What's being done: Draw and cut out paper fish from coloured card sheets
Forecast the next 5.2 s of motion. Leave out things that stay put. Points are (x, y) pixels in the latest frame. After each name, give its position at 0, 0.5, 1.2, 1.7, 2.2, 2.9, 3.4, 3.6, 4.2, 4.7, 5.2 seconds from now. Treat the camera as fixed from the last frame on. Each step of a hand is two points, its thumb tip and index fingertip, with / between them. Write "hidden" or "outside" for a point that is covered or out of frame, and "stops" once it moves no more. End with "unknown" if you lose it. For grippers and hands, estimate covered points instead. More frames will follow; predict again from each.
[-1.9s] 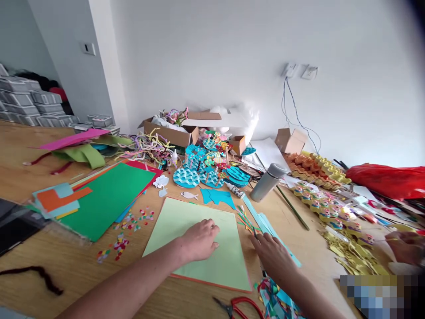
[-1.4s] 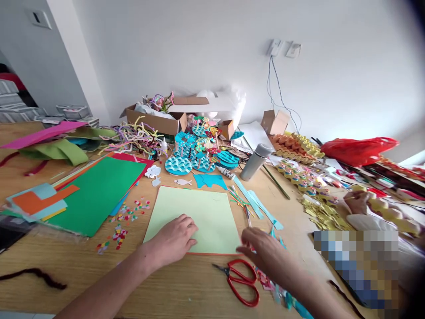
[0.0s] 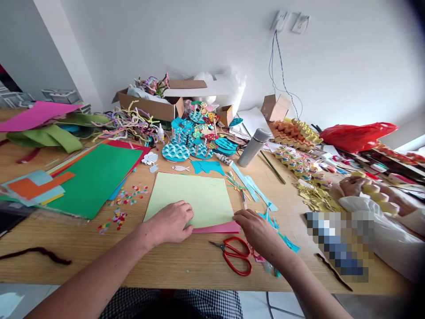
light green card sheet: (191, 200) (190, 196) (186, 194) (188, 198) (189, 201) (182, 204) (192, 199) (194, 197) (192, 189) (154, 155) (166, 160)
red-handled scissors: (233, 253) (233, 253) (233, 253) (233, 253) (233, 253) (233, 253) (233, 253) (233, 253) (233, 253) (229, 250) (238, 230)
left hand: (192, 226)/(190, 225) (195, 216)/(192, 222) (186, 209)/(185, 218) (191, 223)/(189, 226) (190, 219)/(191, 223) (184, 224)/(189, 228) (191, 221)/(191, 225) (197, 235)/(196, 240) (175, 197)/(178, 188) (147, 168)/(144, 159) (146, 165)/(146, 156)
right hand: (247, 223)/(233, 226) (235, 214)/(234, 218) (240, 190)/(229, 199) (222, 197)/(221, 198) (223, 207)/(220, 210) (221, 227)/(212, 215) (224, 194)/(227, 205) (227, 193)/(230, 204) (222, 213)/(212, 208) (235, 255)/(227, 247) (236, 228)/(227, 224)

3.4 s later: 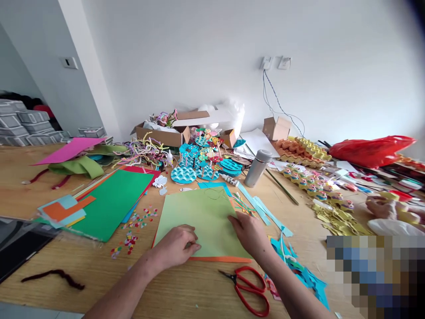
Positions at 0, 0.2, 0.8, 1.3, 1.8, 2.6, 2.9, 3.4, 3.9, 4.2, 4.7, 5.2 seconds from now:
light green card sheet: (199, 222) (201, 219) (199, 212) (164, 179) (174, 184) (175, 208) (186, 202) (200, 199) (176, 178) (165, 171) (169, 174) (170, 175)
red-handled scissors: (246, 286) (246, 286) (246, 286) (241, 283) (246, 256) (235, 227) (231, 218) (245, 218) (242, 216) (224, 229) (220, 232) (220, 231)
left hand: (199, 245)/(199, 251) (205, 261)/(204, 267) (183, 219)/(185, 210) (159, 192)/(156, 184) (158, 189)/(158, 181) (155, 197)/(157, 188) (169, 198)/(171, 191) (176, 208)/(182, 199) (164, 194)/(166, 187) (156, 191)/(159, 188) (160, 191)/(161, 184) (163, 192)/(163, 185)
right hand: (231, 217)/(234, 229) (232, 215)/(237, 227) (228, 236)/(219, 231) (248, 289)/(239, 278) (242, 253)/(234, 248) unknown

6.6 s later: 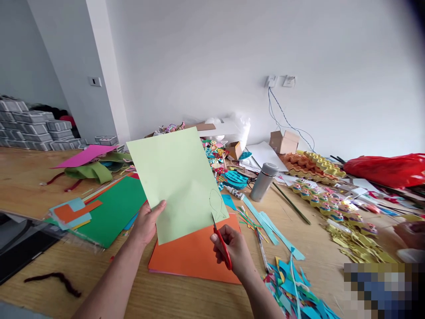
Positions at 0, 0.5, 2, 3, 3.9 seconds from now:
light green card sheet: (178, 183) (179, 184) (184, 187) stops

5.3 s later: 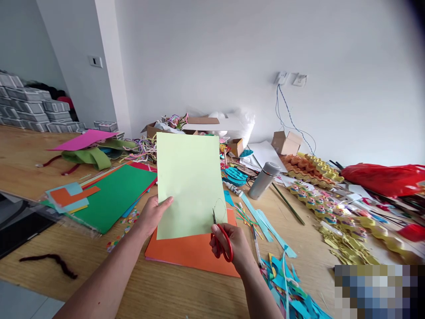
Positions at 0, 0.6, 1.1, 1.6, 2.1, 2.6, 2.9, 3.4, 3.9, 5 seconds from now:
light green card sheet: (191, 184) (190, 185) (190, 186) (182, 190) (169, 201) stops
red-handled scissors: (222, 238) (221, 237) (220, 237) (217, 240) (206, 247) (208, 245) (208, 247) (212, 247) (211, 247) (208, 247)
left hand: (175, 197)/(178, 192) (175, 197)/(177, 192) (175, 197)/(178, 193) (169, 199)/(170, 193) (155, 212)/(158, 207) (158, 212)/(154, 218) (158, 211)/(158, 212) (157, 211)/(158, 204) stops
right hand: (212, 223)/(214, 239) (210, 223)/(216, 236) (209, 223)/(214, 235) (206, 226)/(211, 238) (191, 238)/(203, 245) (197, 235)/(203, 245) (195, 235)/(202, 246) (201, 231)/(203, 249) (200, 230)/(205, 245) (195, 232)/(204, 244)

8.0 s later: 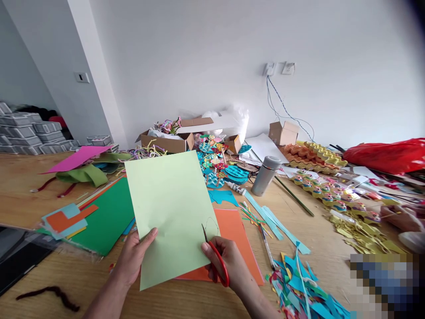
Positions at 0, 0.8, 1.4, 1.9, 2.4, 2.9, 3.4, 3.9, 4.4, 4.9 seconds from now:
light green card sheet: (169, 216) (174, 218) (174, 219) (174, 219) (163, 214) (148, 219) (157, 228) (160, 232) (164, 233) (167, 234)
red-handled scissors: (216, 258) (216, 258) (216, 256) (216, 256) (234, 253) (245, 252) (234, 252) (236, 256) (241, 259) (242, 259)
left hand: (159, 228)/(161, 219) (161, 230)/(163, 218) (161, 230)/(165, 220) (161, 230)/(164, 219) (147, 228)/(153, 217) (124, 236)/(135, 220) (130, 242)/(142, 229) (136, 243)/(147, 229) (138, 244)/(150, 233) (143, 245)/(154, 232)
right hand: (202, 242)/(210, 257) (201, 242)/(212, 256) (202, 239)/(211, 254) (202, 240)/(213, 254) (217, 246)/(224, 250) (229, 269)/(238, 250) (222, 275)/(229, 252) (223, 281)/(231, 254) (229, 285)/(237, 256) (232, 285)/(240, 256)

